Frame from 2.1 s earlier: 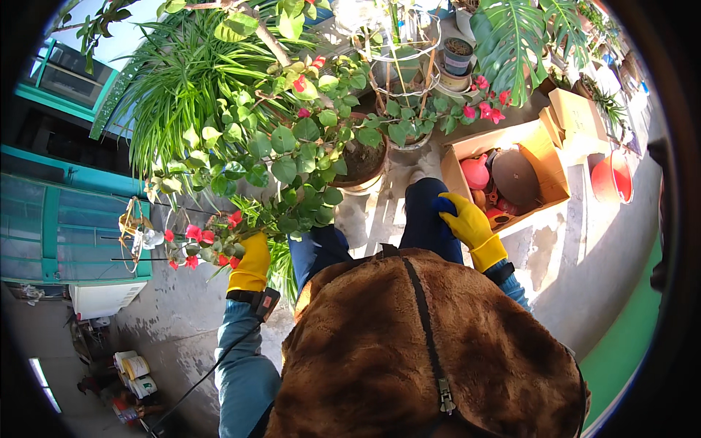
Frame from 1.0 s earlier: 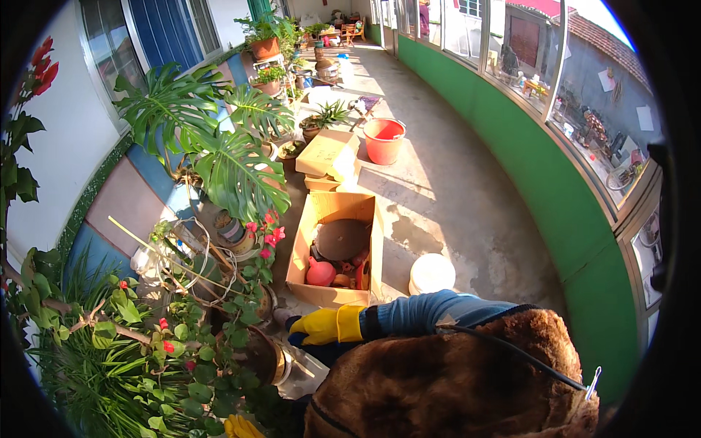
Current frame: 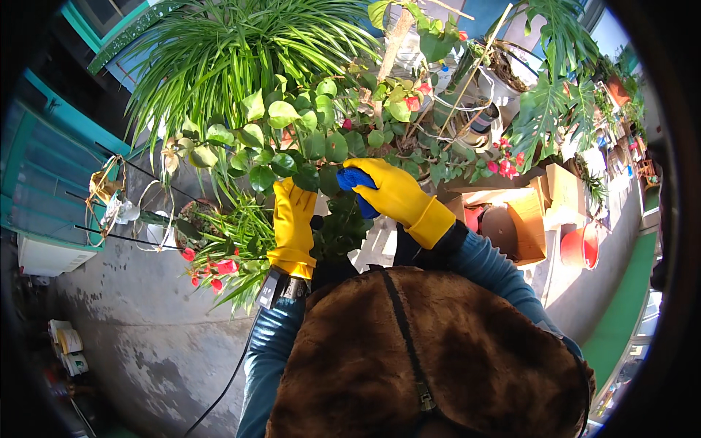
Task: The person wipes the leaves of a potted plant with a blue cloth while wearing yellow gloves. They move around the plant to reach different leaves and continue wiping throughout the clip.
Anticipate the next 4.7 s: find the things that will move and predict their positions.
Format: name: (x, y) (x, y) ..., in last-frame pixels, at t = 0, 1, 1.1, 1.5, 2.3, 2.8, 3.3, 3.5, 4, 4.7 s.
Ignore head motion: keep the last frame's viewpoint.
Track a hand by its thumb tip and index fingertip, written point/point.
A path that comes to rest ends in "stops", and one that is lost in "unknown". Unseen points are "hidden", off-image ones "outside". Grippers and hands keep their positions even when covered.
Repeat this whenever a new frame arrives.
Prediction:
blue cloth: (355, 184) (325, 177) (323, 181) (331, 208) (335, 208) (347, 214) (381, 175) (361, 170) (349, 193) (348, 185)
left hand: (278, 185)/(297, 173) (329, 196)/(338, 179) (300, 183)/(328, 173) (334, 196)/(320, 172) (330, 193)/(328, 175) (330, 206)/(336, 192) (326, 198)/(333, 185) (315, 182)/(335, 174) (319, 177)/(339, 174) (323, 189)/(344, 180)
right hand: (358, 191)/(351, 166) (337, 183)/(331, 166) (336, 187)/(327, 168) (343, 209)/(334, 199) (343, 206)/(335, 199) (355, 214)/(346, 206) (383, 180)/(378, 160) (369, 176)/(363, 160) (358, 197)/(352, 183) (357, 191)/(353, 182)

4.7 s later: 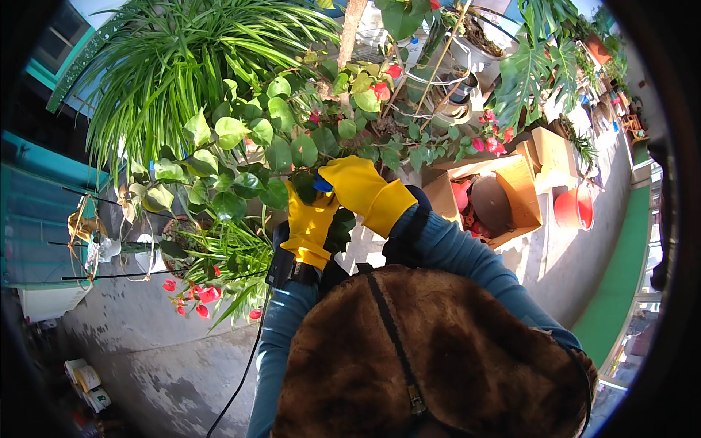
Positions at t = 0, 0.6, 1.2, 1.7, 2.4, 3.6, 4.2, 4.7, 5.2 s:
blue cloth: (323, 184) (323, 174) (335, 167) (366, 177) (329, 172) (318, 168) (301, 176) (315, 156) (297, 176)
left hand: (299, 188)/(320, 176) (308, 181)/(315, 169) (287, 181)/(310, 166) (292, 196)/(317, 185) (294, 179)/(315, 171) (242, 167)/(257, 157) (240, 179)/(265, 165) (236, 163)/(271, 145) (243, 161)/(277, 143)
right hand: (334, 189)/(328, 181) (332, 178)/(322, 163) (342, 173)/(337, 162) (370, 183)/(363, 166) (336, 172)/(335, 166) (313, 165)/(314, 148) (296, 172)/(302, 156) (314, 155)/(322, 140) (297, 175)/(299, 156)

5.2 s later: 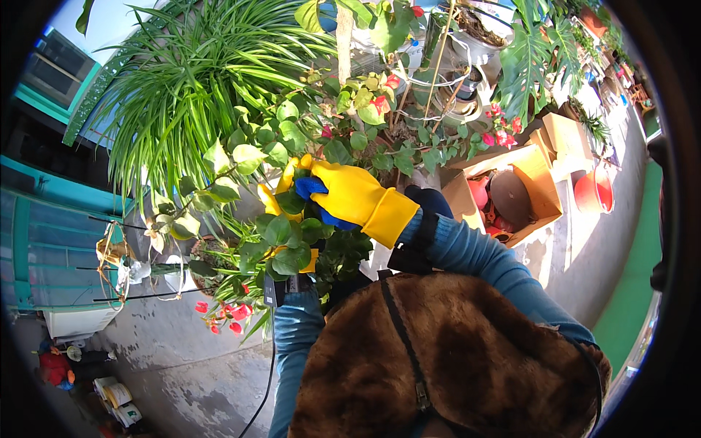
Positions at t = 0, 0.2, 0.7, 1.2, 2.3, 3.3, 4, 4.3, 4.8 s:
blue cloth: (313, 192) (307, 187) (303, 187) (320, 182) (311, 192) (330, 172) (358, 172) (346, 172) (325, 174)
left hand: (262, 181)/(292, 161) (266, 184)/(294, 164) (272, 183)/(297, 163) (268, 180)/(294, 157) (267, 179)/(300, 157) (259, 180)/(295, 161) (299, 204)/(292, 195) (311, 194)/(302, 183) (317, 196)/(310, 185)
right hand: (313, 191)/(314, 172) (302, 186)/(300, 159) (303, 192)/(303, 170) (319, 185)/(321, 170) (308, 194)/(305, 174) (323, 163)/(332, 151) (351, 166)/(357, 153) (338, 167)/(346, 156) (323, 175)/(330, 162)

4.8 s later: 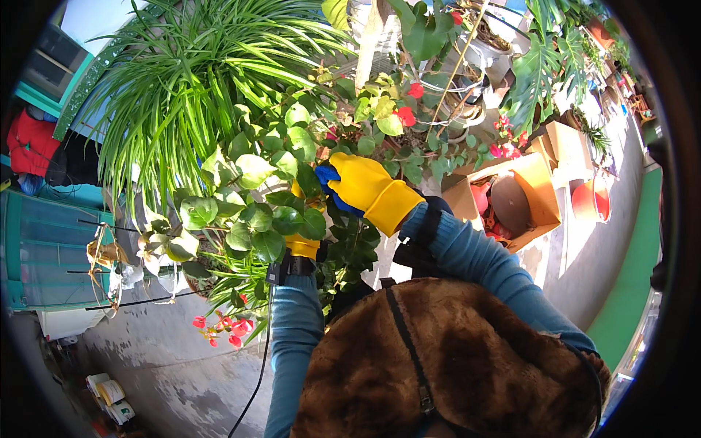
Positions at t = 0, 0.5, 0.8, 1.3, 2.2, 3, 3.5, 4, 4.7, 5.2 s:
blue cloth: (330, 181) (351, 158) (343, 182) (339, 157) (374, 160) (417, 178) (431, 189) (424, 199) (414, 194) (413, 193)
left hand: (319, 200)/(311, 188) (319, 207)/(313, 196) (322, 201)/(317, 190) (321, 214)/(315, 203) (314, 202)/(307, 192) (313, 223)/(323, 206) (322, 217)/(333, 204) (364, 219)/(375, 214) (318, 145)/(308, 142) (314, 175)/(303, 163)
right hand: (329, 181)/(335, 167) (345, 149)/(354, 136) (340, 176)/(346, 162) (335, 146)/(342, 138) (366, 151)/(372, 141) (417, 171)/(420, 155) (430, 187)/(431, 172) (424, 193)/(425, 176) (415, 190)/(413, 176) (412, 191)/(409, 178)

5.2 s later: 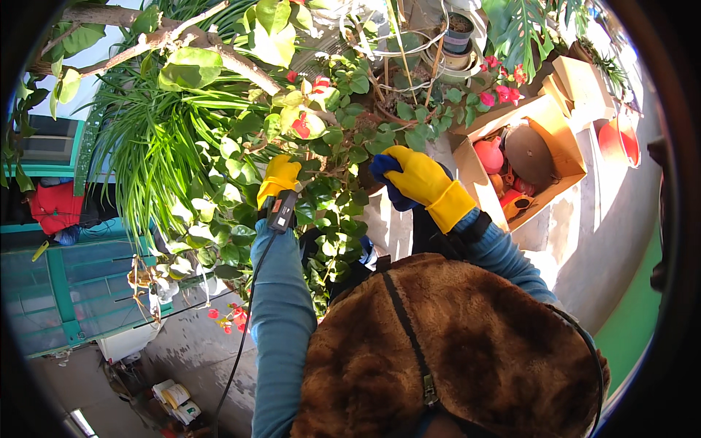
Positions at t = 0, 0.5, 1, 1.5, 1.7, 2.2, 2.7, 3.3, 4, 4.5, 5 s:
blue cloth: (389, 175) (332, 154) (316, 160) (316, 159) (316, 159) hidden hidden (406, 151) (425, 182) (427, 191) (429, 197)
left hand: (301, 171)/(291, 160) (303, 152)/(302, 144) (313, 162)/(308, 147) (318, 174)/(307, 145) (321, 169)/(309, 147) (316, 155)/(314, 146) (313, 155)/(310, 144) (323, 156)/(322, 140) (367, 272)/(376, 258) (302, 332)/(314, 324) (286, 316)/(289, 301)
right hand: (387, 174)/(383, 159) (336, 155)/(334, 150) (320, 161)/(320, 151) (335, 138)/(334, 128) (321, 159)/(323, 152) (341, 134)/(336, 122) (330, 138)/(332, 132) (404, 150)/(407, 137) (425, 185)/(423, 164) (427, 191)/(424, 171) (425, 200)/(422, 182)

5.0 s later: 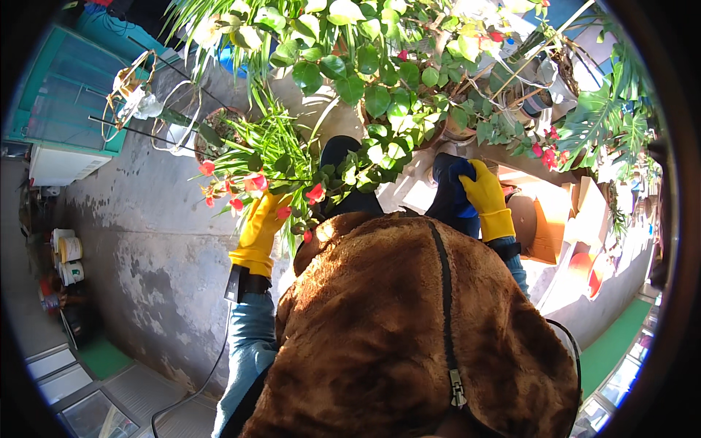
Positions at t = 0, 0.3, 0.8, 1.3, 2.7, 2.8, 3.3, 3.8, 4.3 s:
blue cloth: (463, 177) (460, 178) (454, 176) (460, 177) (364, 127) (357, 118) (365, 102) (367, 97) (407, 84)
left hand: (264, 198)/(273, 187) (274, 192)/(293, 186) (299, 212)/(300, 205) (266, 77)/(260, 71) (306, 107)/(311, 82) (314, 111)/(317, 84) (342, 121)/(350, 67) (346, 130)/(348, 81) (305, 89)/(297, 49)
right hand: (460, 176)/(465, 162) (456, 178)/(462, 165) (454, 173)/(457, 168) (458, 177)/(462, 164) (370, 134)/(358, 92) (358, 126)/(347, 83) (361, 103)/(366, 67) (362, 90)/(374, 64) (403, 80)/(416, 45)

